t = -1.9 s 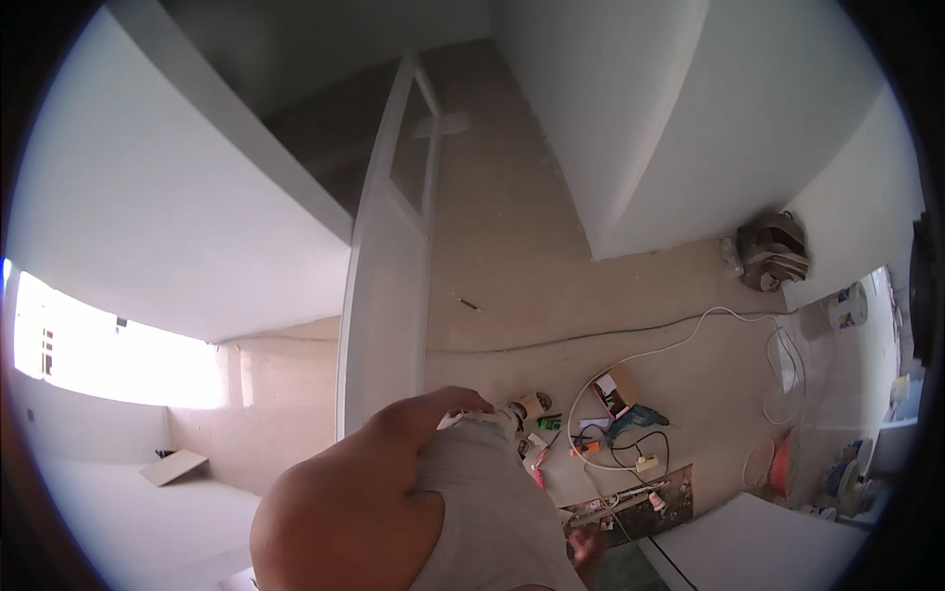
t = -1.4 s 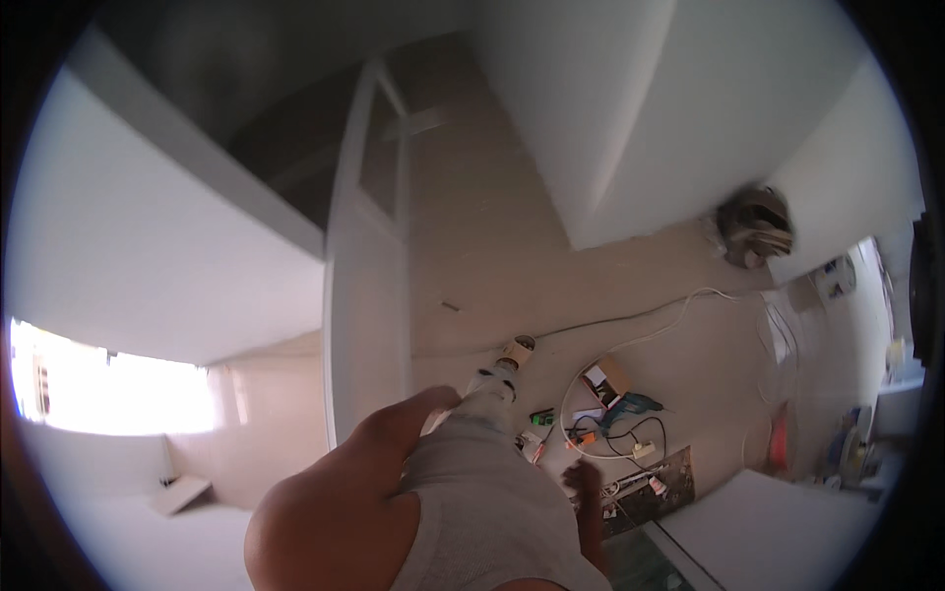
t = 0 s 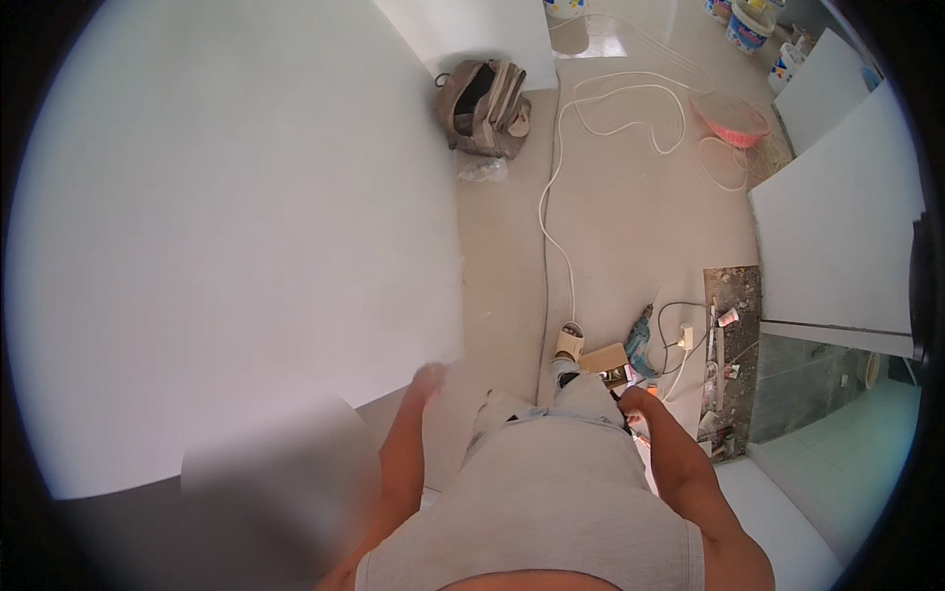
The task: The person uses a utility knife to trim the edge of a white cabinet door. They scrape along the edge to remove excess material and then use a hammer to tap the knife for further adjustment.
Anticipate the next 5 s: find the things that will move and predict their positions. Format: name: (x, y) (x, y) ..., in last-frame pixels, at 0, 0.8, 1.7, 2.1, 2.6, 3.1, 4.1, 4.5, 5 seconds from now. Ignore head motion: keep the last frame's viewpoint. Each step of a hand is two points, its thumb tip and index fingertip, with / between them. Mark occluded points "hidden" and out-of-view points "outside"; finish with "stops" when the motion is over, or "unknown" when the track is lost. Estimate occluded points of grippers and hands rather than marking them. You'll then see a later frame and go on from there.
left hand: (449, 369)/(449, 369) (521, 188)/(514, 187) (575, 304)/(579, 292) (597, 482)/(592, 484) outside (611, 332)/(625, 326) (599, 413)/(599, 400) (602, 417)/(599, 406) (668, 492)/(666, 480)
right hand: (612, 413)/(620, 418) (547, 385)/(542, 385) (479, 387)/(471, 380) (473, 388)/(462, 384) (464, 384)/(455, 388) (455, 397)/(449, 390) (474, 511)/(472, 507) (465, 470)/(462, 469) (549, 556)/(545, 549)

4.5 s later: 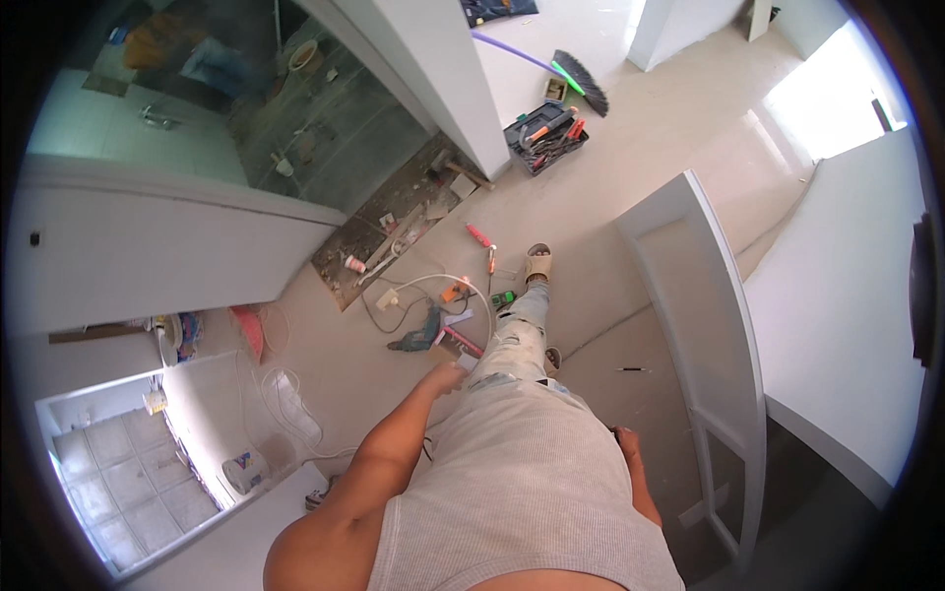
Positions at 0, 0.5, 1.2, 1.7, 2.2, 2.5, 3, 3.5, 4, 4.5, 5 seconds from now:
black plastic toolbox: (545, 137) (545, 137) (545, 137) (544, 144) (547, 166) (543, 173) stops
red-handled snips: (573, 131) (573, 131) (573, 131) (573, 131) (573, 131) (580, 155) (581, 170) stops
left hand: (465, 373)/(464, 374) (479, 252)/(476, 258) (514, 285)/(493, 295) (556, 184)/(549, 175) (545, 193)/(542, 188) (574, 180)/(568, 165) (567, 183)/(571, 180) (561, 183)/(565, 179) (554, 175)/(555, 168) stops
right hand: (607, 434)/(610, 436) (639, 313)/(636, 320) (591, 323)/(615, 310) (582, 330)/(610, 319) (572, 326)/(601, 322) (573, 322)/(602, 321) (574, 318)/(604, 317) (577, 317)/(606, 317) (576, 317)/(605, 316) (576, 318)/(605, 317) (578, 326)/(605, 318)

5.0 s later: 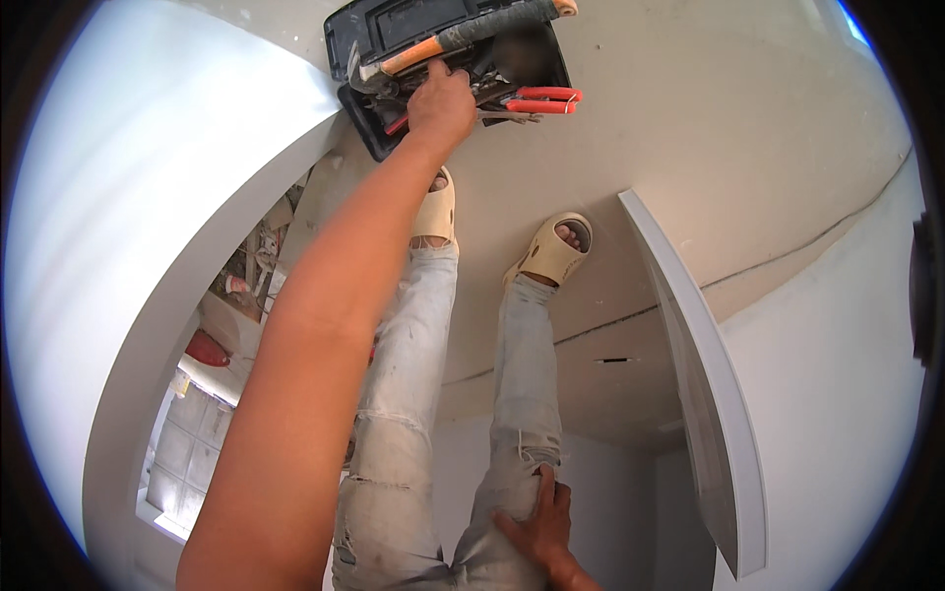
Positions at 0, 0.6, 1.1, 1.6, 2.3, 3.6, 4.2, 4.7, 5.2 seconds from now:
red utility knife: (339, 239) (339, 239) (339, 239) (339, 239) (339, 239) (339, 239) (361, 254) (456, 322) (495, 466)
claw hammer with orange and black handle: (455, 38) (455, 38) (455, 38) (455, 38) (454, 43) (476, 72) stops
left hand: (463, 95)/(459, 78) (428, 108)/(424, 66) (438, 99)/(419, 73) (428, 129)/(426, 84) (386, 85)/(360, 68) (376, 248)/(359, 260) (366, 264)/(372, 249) (461, 336)/(457, 332) (466, 487)/(468, 455)
right hand: (494, 517)/(547, 467) (493, 516)/(545, 469) (494, 514)/(547, 466) (493, 512)/(547, 467) (501, 516)/(555, 465) (519, 515)/(567, 466) (505, 505)/(556, 457) (499, 486)/(545, 444) (497, 492)/(476, 471)

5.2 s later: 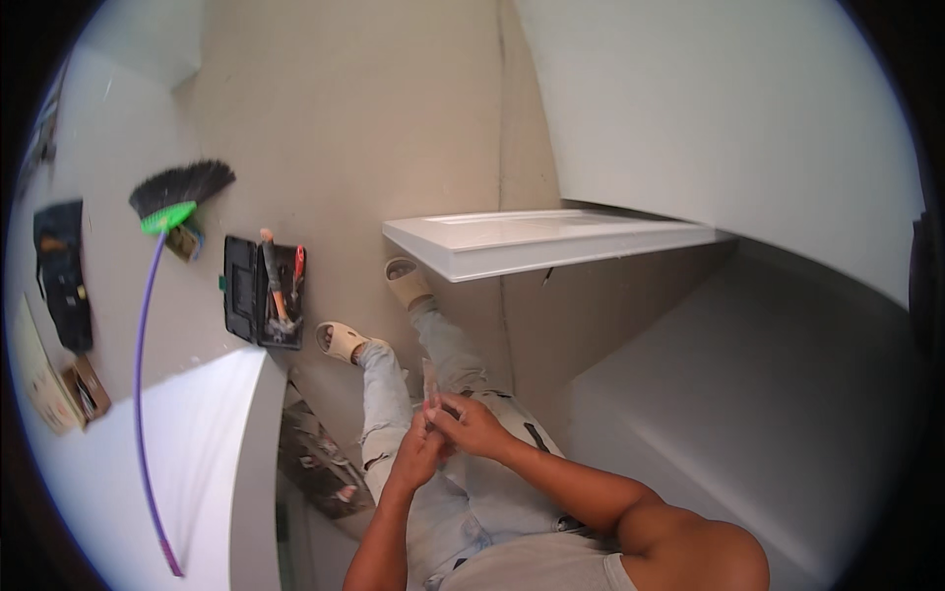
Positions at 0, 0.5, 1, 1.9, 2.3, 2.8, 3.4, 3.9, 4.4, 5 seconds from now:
red utility knife: (431, 399) (550, 366) (592, 302) (581, 302) (545, 295) (541, 291) (552, 286) stops
white panelled door: (546, 241) (546, 241) (532, 247) (524, 251) (527, 239) (515, 243) stops
left hand: (443, 426)/(442, 412) (463, 378)/(459, 366) (416, 310)/(405, 246) (404, 314)/(404, 253) (537, 287)/(526, 227) (556, 276)/(532, 231) (562, 279)/(540, 232) (562, 271)/(533, 229) (561, 276)/(523, 233) (557, 270)/(522, 241)
right hand: (432, 407)/(428, 411) (559, 356)/(539, 361) (594, 299)/(581, 314) (585, 297)/(565, 309) (542, 299)/(537, 316) (539, 294)/(536, 319) (550, 291)/(540, 318) (552, 281)/(540, 307) stops

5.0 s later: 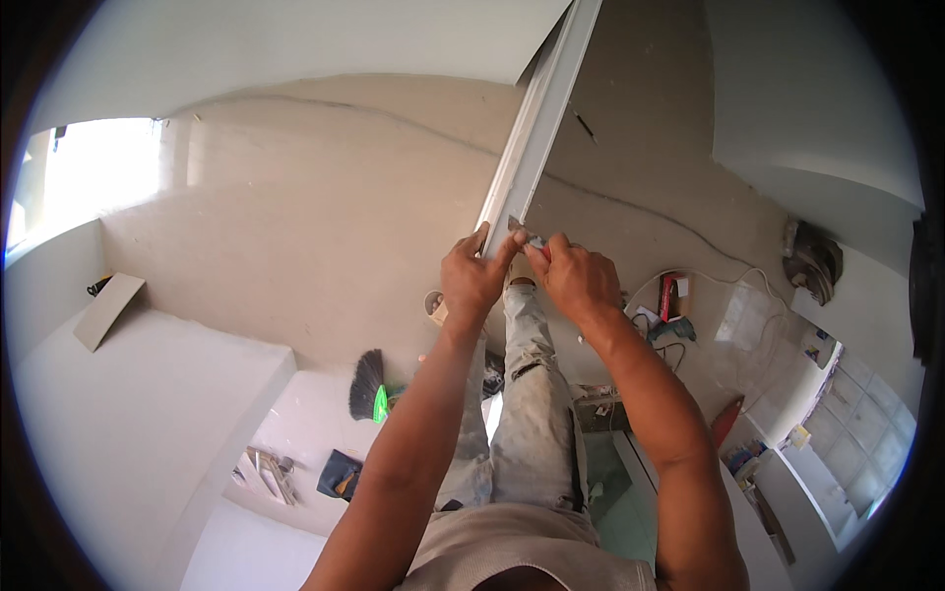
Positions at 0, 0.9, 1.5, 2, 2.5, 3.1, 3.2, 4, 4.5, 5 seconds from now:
red utility knife: (534, 242) (539, 236) (541, 240) (542, 245) (545, 241) (549, 241) (550, 245) (542, 234) (543, 231) (540, 295)
right hand: (529, 250)/(554, 258) (531, 246)/(558, 253) (535, 248)/(561, 259) (535, 253)/(563, 261) (538, 251)/(565, 260) (542, 251)/(569, 258) (542, 251)/(569, 258) (533, 244)/(560, 249) (535, 240)/(565, 245) (567, 202)/(579, 211)

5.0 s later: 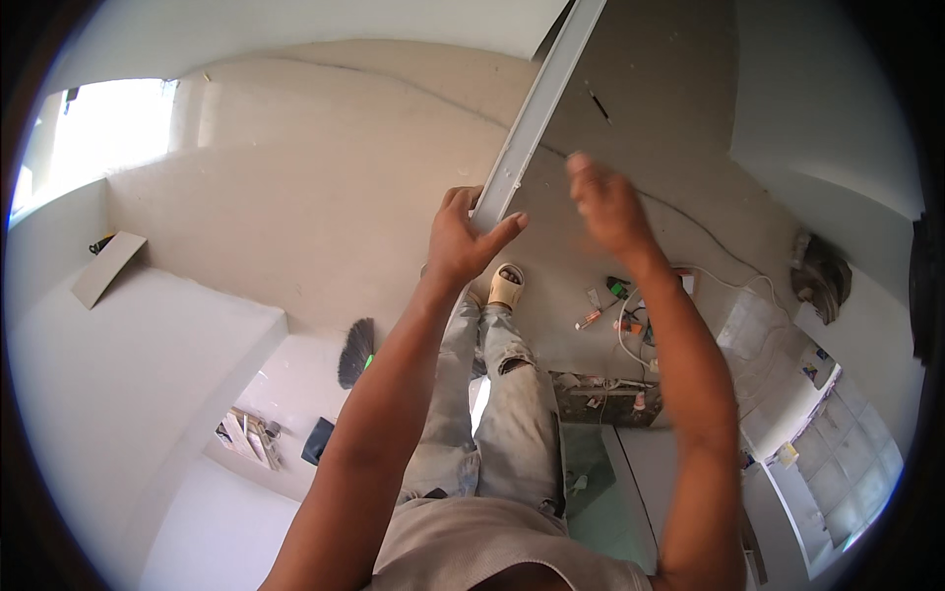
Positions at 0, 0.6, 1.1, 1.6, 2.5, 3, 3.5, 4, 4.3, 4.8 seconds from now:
red utility knife: (536, 274) (529, 330) (597, 205) (595, 186) (540, 249) (553, 203) (589, 196) (599, 202) (618, 183) (560, 170)
white panelled door: (511, 170) (493, 183) (503, 180) (507, 181) (509, 171) (506, 172) (511, 170) (511, 161) (511, 152) (519, 162)
left hand: (525, 219)/(485, 196) (503, 220)/(477, 196) (536, 238)/(500, 194) (537, 240)/(504, 196) (477, 211)/(482, 166) (506, 202)/(501, 133) (529, 196)/(502, 109) (532, 205)/(505, 133) (513, 203)/(491, 129) (479, 199)/(489, 157)
right hand: (568, 175)/(582, 187) (525, 306)/(521, 312) (554, 208)/(566, 200) (563, 174)/(561, 195) (544, 235)/(533, 238) (560, 194)/(555, 189) (589, 199)/(583, 201) (588, 207)/(601, 210) (607, 185)/(609, 188) (558, 156)/(552, 166)

